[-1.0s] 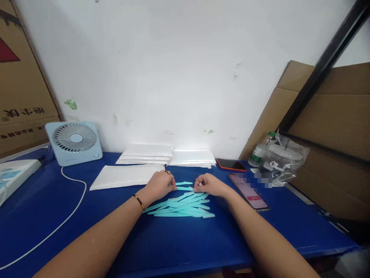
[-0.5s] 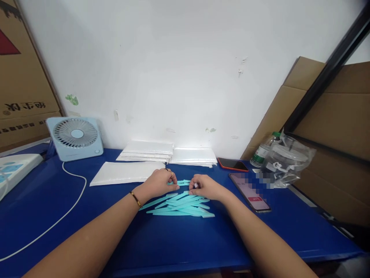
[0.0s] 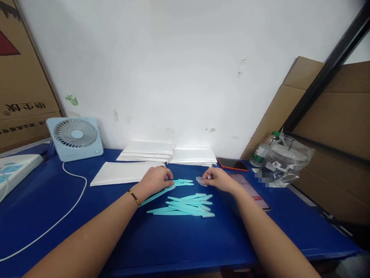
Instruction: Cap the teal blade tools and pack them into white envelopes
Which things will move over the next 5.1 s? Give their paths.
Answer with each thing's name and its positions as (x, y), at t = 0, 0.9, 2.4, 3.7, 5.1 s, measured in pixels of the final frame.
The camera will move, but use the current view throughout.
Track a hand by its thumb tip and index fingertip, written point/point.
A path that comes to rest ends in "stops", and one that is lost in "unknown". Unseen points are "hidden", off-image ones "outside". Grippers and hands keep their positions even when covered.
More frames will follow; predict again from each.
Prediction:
left hand: (174, 182)/(171, 181) (174, 184)/(173, 184) (174, 184)/(172, 187) (182, 194)/(178, 192) (174, 210)/(171, 207)
right hand: (202, 182)/(204, 182) (203, 181)/(204, 183) (203, 192)/(203, 188) (202, 204)/(202, 198) (201, 192)/(201, 192)

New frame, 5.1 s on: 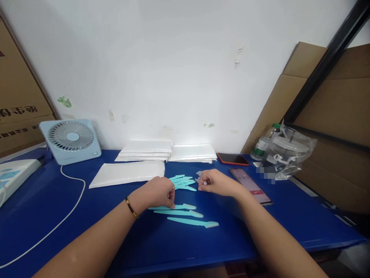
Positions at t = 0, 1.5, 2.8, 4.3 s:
teal blade tool: (193, 222) (196, 221) (180, 172) hidden
left hand: (174, 208)/(171, 206) (189, 222)/(186, 219) (175, 174)/(172, 176) (189, 198)/(186, 203)
right hand: (201, 189)/(201, 190) (203, 185)/(204, 186) (205, 166)/(203, 168) (194, 178)/(192, 175)

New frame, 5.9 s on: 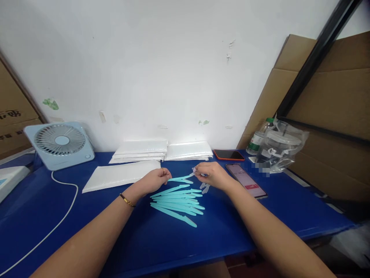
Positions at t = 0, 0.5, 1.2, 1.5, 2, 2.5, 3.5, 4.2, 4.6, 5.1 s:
teal blade tool: hidden hidden hidden (179, 187) (181, 186) (183, 185) (181, 179) hidden hidden hidden
teal blade tool: hidden hidden hidden hidden hidden hidden hidden (188, 194) (187, 194) (181, 186)
clear plastic blade cap: hidden hidden hidden hidden hidden hidden hidden (204, 192) (203, 192) (194, 185)
left hand: (170, 177)/(170, 181) (170, 176)/(169, 181) (172, 176)/(172, 176) (174, 189)/(172, 189) (178, 187)/(175, 188) (179, 191)/(179, 191) (174, 180)/(172, 182) (182, 200)/(181, 200) (180, 196)/(178, 196) (176, 187)/(175, 188)
right hand: (198, 174)/(198, 179) (197, 175)/(197, 180) (191, 175)/(190, 178) (204, 184)/(202, 183) (191, 186)/(190, 185) (212, 193)/(206, 190) (194, 179)/(195, 180) (208, 197)/(206, 193) (207, 197)/(206, 192) (198, 189)/(198, 187)

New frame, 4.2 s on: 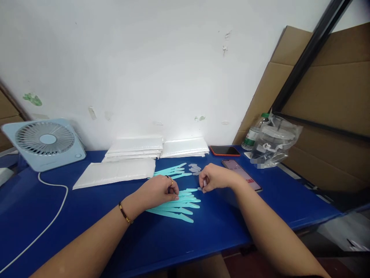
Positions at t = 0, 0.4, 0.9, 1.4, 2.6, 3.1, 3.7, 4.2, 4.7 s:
teal blade tool: (184, 192) (183, 192) (177, 184) (180, 181) hidden hidden hidden hidden hidden
teal blade tool: hidden hidden hidden hidden (175, 195) (180, 193) (179, 189) (181, 182) hidden
teal blade tool: hidden hidden hidden hidden hidden hidden hidden (182, 203) (180, 187)
clear plastic blade cap: (200, 188) (200, 188) (191, 183) hidden hidden hidden hidden hidden hidden
left hand: (178, 198)/(177, 198) (177, 194)/(174, 194) (172, 185)/(171, 186) (177, 183)/(175, 181) (173, 183)/(172, 183) (175, 195)/(173, 194) (175, 192)/(172, 193) (177, 206)/(175, 203) (174, 189)/(171, 190)
right hand: (205, 194)/(203, 190) (204, 193)/(203, 189) (194, 186)/(194, 184) (195, 172)/(193, 171) (204, 169)/(201, 168) (206, 177)/(204, 175) (189, 191)/(189, 189) (202, 175)/(199, 175) (201, 183)/(200, 182)

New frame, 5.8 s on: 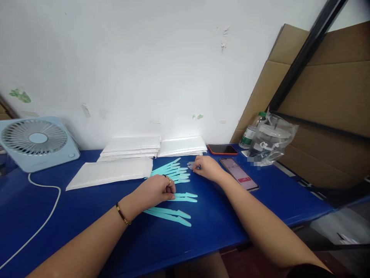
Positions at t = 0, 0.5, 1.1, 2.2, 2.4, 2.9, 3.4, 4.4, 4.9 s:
teal blade tool: (182, 195) (178, 190) (179, 187) (181, 183) hidden hidden hidden hidden hidden
teal blade tool: (180, 199) (180, 199) (180, 199) (180, 197) (181, 190) (181, 187) (181, 185) hidden hidden
teal blade tool: (169, 211) (169, 211) (169, 211) (169, 211) (169, 211) (169, 211) (169, 211) (180, 193) (183, 190)
clear plastic blade cap: hidden (198, 182) (188, 186) hidden hidden hidden hidden hidden hidden
clear plastic blade cap: hidden hidden hidden (199, 174) (198, 184) (190, 186) hidden hidden hidden
left hand: (176, 198)/(173, 197) (172, 191)/(169, 194) (173, 188)/(170, 190) (176, 199)/(173, 199) (177, 194)/(173, 196) (175, 190)/(172, 192) (176, 201)/(174, 197) (176, 196)/(172, 197) (179, 197)/(176, 191)
right hand: (195, 169)/(193, 171) (200, 184)/(199, 182) (190, 190)/(189, 188) (204, 177)/(203, 175) (204, 187)/(202, 186) (198, 187)/(194, 188) (197, 165)/(195, 163) (196, 194)/(195, 192) (192, 168)/(189, 165)

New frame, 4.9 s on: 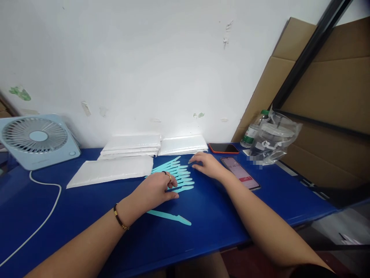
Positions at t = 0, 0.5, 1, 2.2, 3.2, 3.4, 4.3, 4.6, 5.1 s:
bundle of teal blade tools: hidden hidden hidden (181, 185) (179, 178) (175, 181) (176, 179) (176, 176) (180, 165)
teal blade tool: (168, 215) (184, 199) (182, 196) hidden hidden hidden hidden hidden hidden
clear plastic blade cap: (190, 163) (199, 167) (189, 194) hidden hidden hidden hidden hidden hidden
left hand: (179, 196)/(176, 190) (181, 202)/(178, 204) (179, 199)/(176, 201) (174, 190)/(175, 187) (173, 184)/(173, 179) (169, 182)/(172, 174) (166, 178)/(165, 179) (164, 175)/(167, 173) (129, 161)/(137, 158)
right hand: (192, 167)/(189, 163) (203, 169)/(202, 168) (193, 199)/(192, 196) (187, 191)/(184, 185) (174, 181)/(169, 159) (184, 185)/(179, 176) (179, 186)/(180, 181) (181, 180)/(181, 177) (187, 171)/(190, 170)

